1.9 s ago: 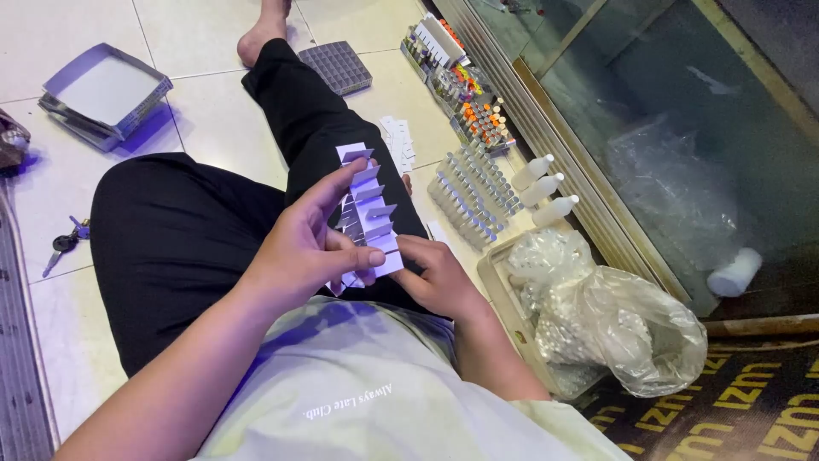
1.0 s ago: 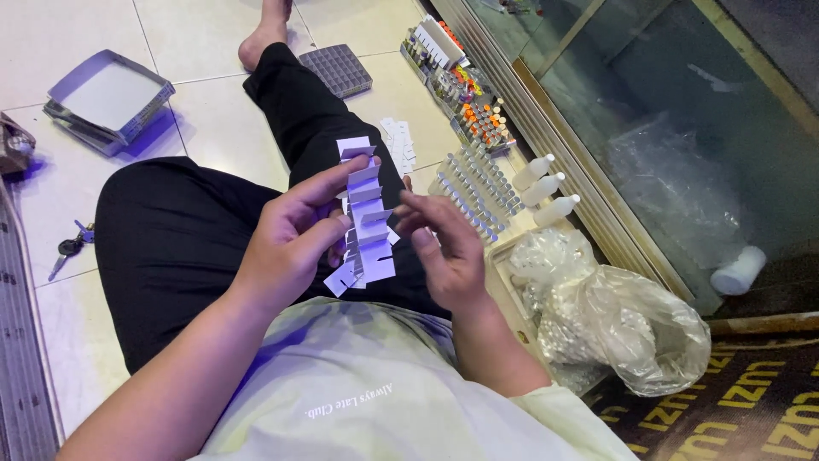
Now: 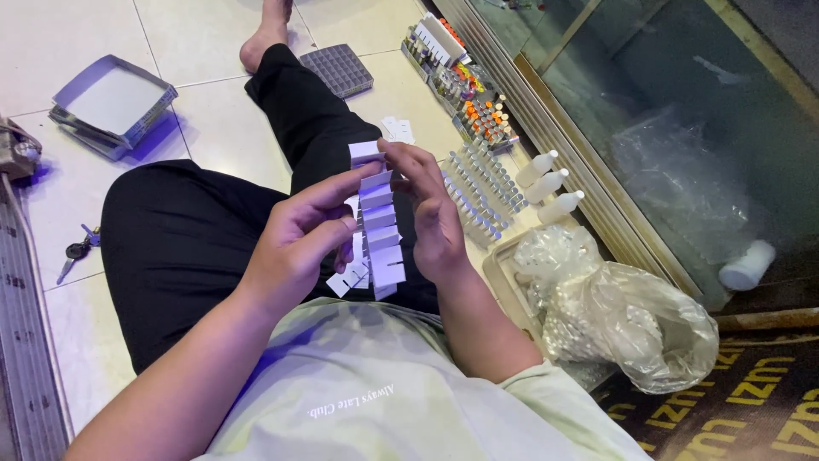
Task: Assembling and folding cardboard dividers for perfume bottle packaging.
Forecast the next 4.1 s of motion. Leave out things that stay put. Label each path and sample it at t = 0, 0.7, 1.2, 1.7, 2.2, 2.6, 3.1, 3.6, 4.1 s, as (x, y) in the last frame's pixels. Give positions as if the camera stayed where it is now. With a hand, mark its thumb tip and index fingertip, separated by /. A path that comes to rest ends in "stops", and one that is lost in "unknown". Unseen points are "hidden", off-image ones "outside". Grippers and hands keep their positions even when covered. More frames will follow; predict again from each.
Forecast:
interlocked cardboard divider: (377, 218) (356, 198) (350, 195) (347, 195) (342, 185) (343, 179) (345, 186) (347, 187) (350, 191)
slotted cardboard strip: hidden hidden (397, 252) (397, 243) (482, 165) (406, 227) (399, 232) stops
left hand: (354, 222)/(373, 170) (338, 219)/(355, 149) (329, 221)/(350, 142) (328, 218)/(346, 144) (327, 211)/(338, 130) (329, 208)/(334, 123) (332, 202)/(341, 131) (329, 206)/(345, 135) (333, 209)/(347, 137)
right hand: (438, 204)/(382, 150) (396, 256)/(375, 239) (403, 263)/(393, 244) (399, 247)/(390, 233) (461, 193)/(462, 190) (414, 239)/(414, 232) (399, 245)/(397, 239) stops

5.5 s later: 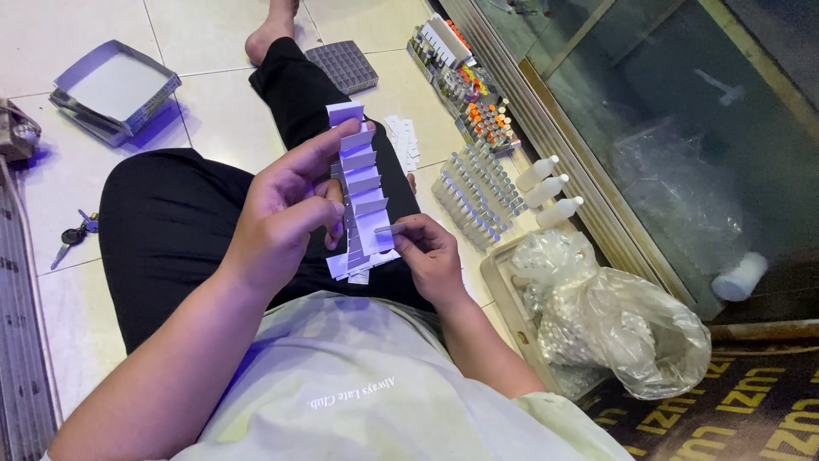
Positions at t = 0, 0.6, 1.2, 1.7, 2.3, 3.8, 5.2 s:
interlocked cardboard divider: (361, 183) (359, 184) (362, 181) (356, 176) (358, 178) (364, 180) (373, 196)
left hand: (341, 206)/(357, 127) (337, 209)/(358, 131) (342, 208)/(357, 126) (338, 201)/(348, 120) (339, 198)/(348, 117) (346, 208)/(363, 130) (363, 209)/(378, 148)
right hand: (393, 237)/(393, 232) (394, 236)/(394, 230) (393, 238)/(392, 234) (401, 236)/(402, 234) (388, 244)/(387, 236) (406, 241)/(405, 239) (428, 197)/(404, 140)

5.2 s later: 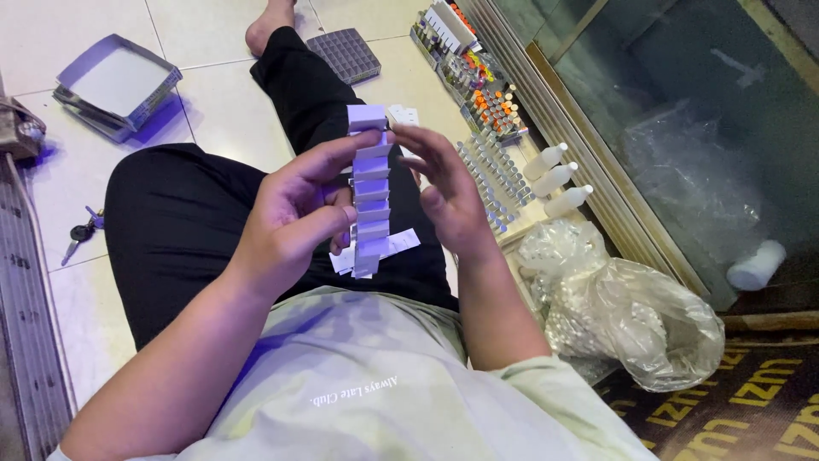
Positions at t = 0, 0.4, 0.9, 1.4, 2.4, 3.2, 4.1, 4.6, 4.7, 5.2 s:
interlocked cardboard divider: (370, 190) (385, 196) (386, 200) (392, 181) (375, 195) (392, 203) (376, 196) (363, 184) (367, 186) (390, 159)
left hand: (359, 204)/(374, 140) (372, 218)/(395, 162) (370, 224)/(398, 168) (364, 226)/(374, 148) (397, 226)/(400, 220) (374, 200)/(412, 205) (353, 185)/(397, 227) (340, 175)/(384, 210) (345, 177)/(387, 211) (377, 193)/(374, 181)
right hand: (427, 190)/(403, 131) (435, 140)/(433, 134) (396, 119)/(406, 135) (408, 98)/(416, 124) (390, 111)/(392, 134) (450, 60)/(399, 123) (448, 86)/(367, 76) (370, 195)/(350, 178) (368, 190)/(359, 183) (383, 166)/(385, 173)

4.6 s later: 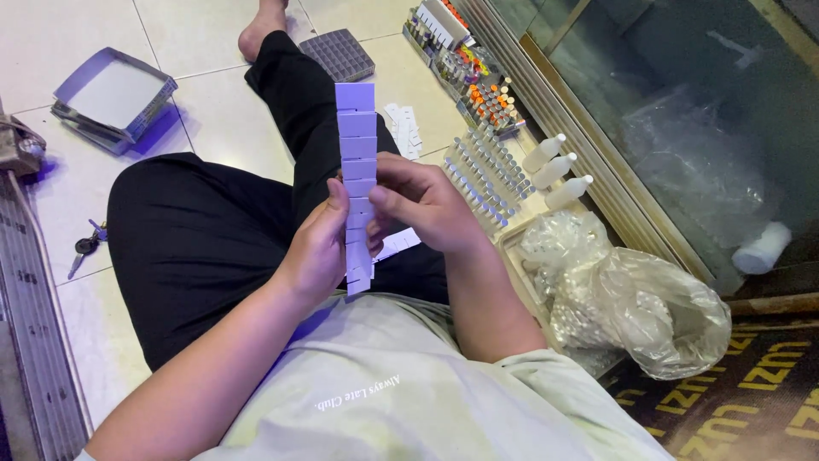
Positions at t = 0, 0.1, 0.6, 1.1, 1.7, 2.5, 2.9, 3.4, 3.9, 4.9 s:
interlocked cardboard divider: (358, 186) (363, 188) (386, 160) (363, 147) (469, 253) (457, 245) (460, 244) (453, 219) stops
slotted cardboard strip: (397, 242) (397, 242) (397, 242) (397, 242) (397, 242) (404, 236) (398, 235) (403, 234) (399, 209) (380, 214)
slotted cardboard strip: hidden hidden hidden hidden hidden hidden hidden hidden (395, 233) (376, 236)
left hand: (335, 178)/(382, 210) (341, 179)/(384, 212) (374, 194)/(370, 182) (369, 188)/(366, 177) (371, 262)/(371, 237) (371, 260)/(369, 237) (366, 257)/(364, 234) (371, 254)/(376, 230) (374, 247)/(373, 213) (356, 247)/(342, 221)
right hand: (367, 197)/(346, 181) (364, 192)/(355, 185) (378, 167)/(381, 173) (380, 181)/(378, 173) (481, 249)/(483, 245) (468, 257)/(471, 253) (469, 237)/(473, 234) (405, 252)/(401, 224) (424, 226)/(424, 212) (407, 233)/(402, 234)

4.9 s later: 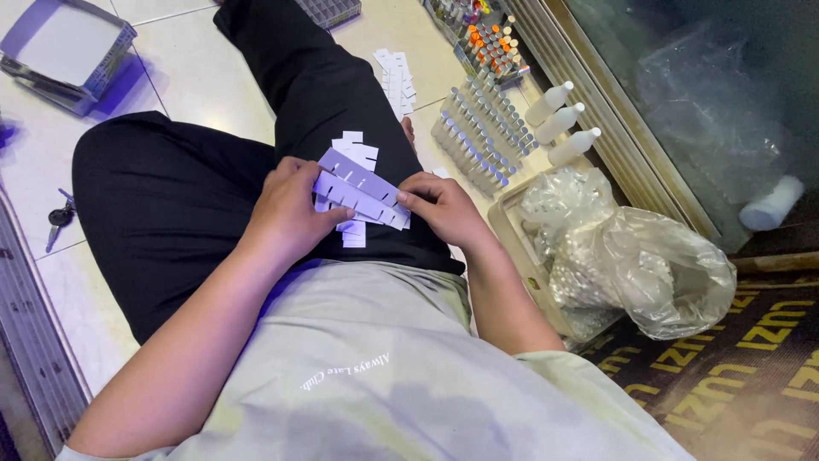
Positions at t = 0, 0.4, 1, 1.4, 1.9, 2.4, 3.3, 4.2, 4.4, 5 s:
slotted cardboard strip: (363, 179) (373, 159) (364, 165) (378, 174) (380, 169) (365, 170) (374, 173) (355, 183) (354, 207) (400, 165)
slotted cardboard strip: (360, 205) (364, 211) (365, 216) (365, 216) (365, 216) (365, 216) (365, 216) (365, 211) (354, 210) (396, 167)
left hand: (343, 213)/(327, 185) (347, 205)/(331, 175) (363, 191)/(364, 186) (367, 200)/(371, 187) (362, 196)/(370, 186) (359, 197)/(366, 192) (367, 197)/(378, 197) (365, 212)/(360, 197) (312, 187)/(285, 152) (332, 182)/(324, 198)
right hand: (399, 196)/(393, 196) (409, 180)/(401, 185) (381, 195)/(378, 183) (374, 194)/(373, 190) (378, 190)/(378, 182) (378, 188)/(377, 181) (390, 184)/(385, 180) (383, 190)/(378, 185) (381, 203)/(378, 197) (415, 202)/(422, 178)

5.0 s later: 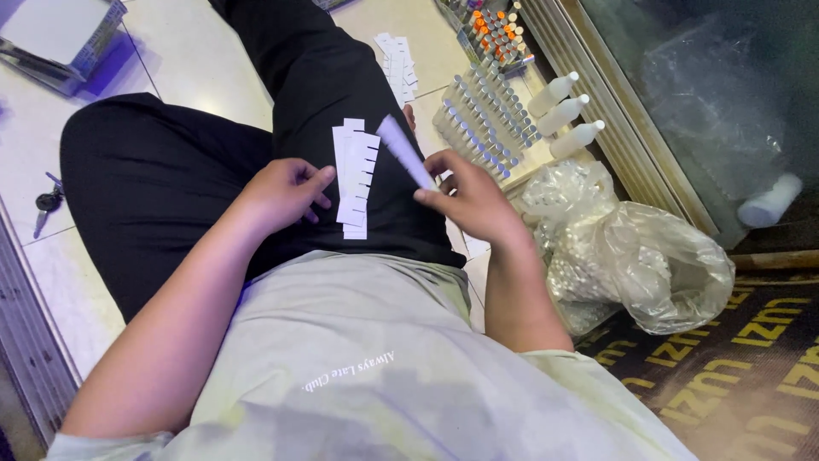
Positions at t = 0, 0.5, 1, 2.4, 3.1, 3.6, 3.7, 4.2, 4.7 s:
slotted cardboard strip: (407, 156) (424, 114) (418, 33) outside (375, 2) (384, 84) (389, 105) (422, 158) (376, 189)
slotted cardboard strip: (404, 159) (418, 105) hidden hidden hidden hidden hidden hidden hidden
stack of slotted cardboard strips: (354, 177) (343, 100) outside outside outside outside outside (354, 128) (359, 182)
left hand: (334, 172)/(325, 188) (340, 149)/(339, 134) (350, 28)/(339, 21) outside outside/(355, 4) (333, 97)/(341, 94) (333, 114)/(337, 111) (361, 175)/(364, 158) (347, 205)/(338, 183)
right hand: (419, 195)/(426, 171) (421, 153)/(437, 136) (415, 59)/(430, 54) outside (363, 27)/(372, 9) (370, 97)/(370, 86) (369, 118)/(370, 103) (405, 176)/(403, 155) (371, 213)/(388, 180)

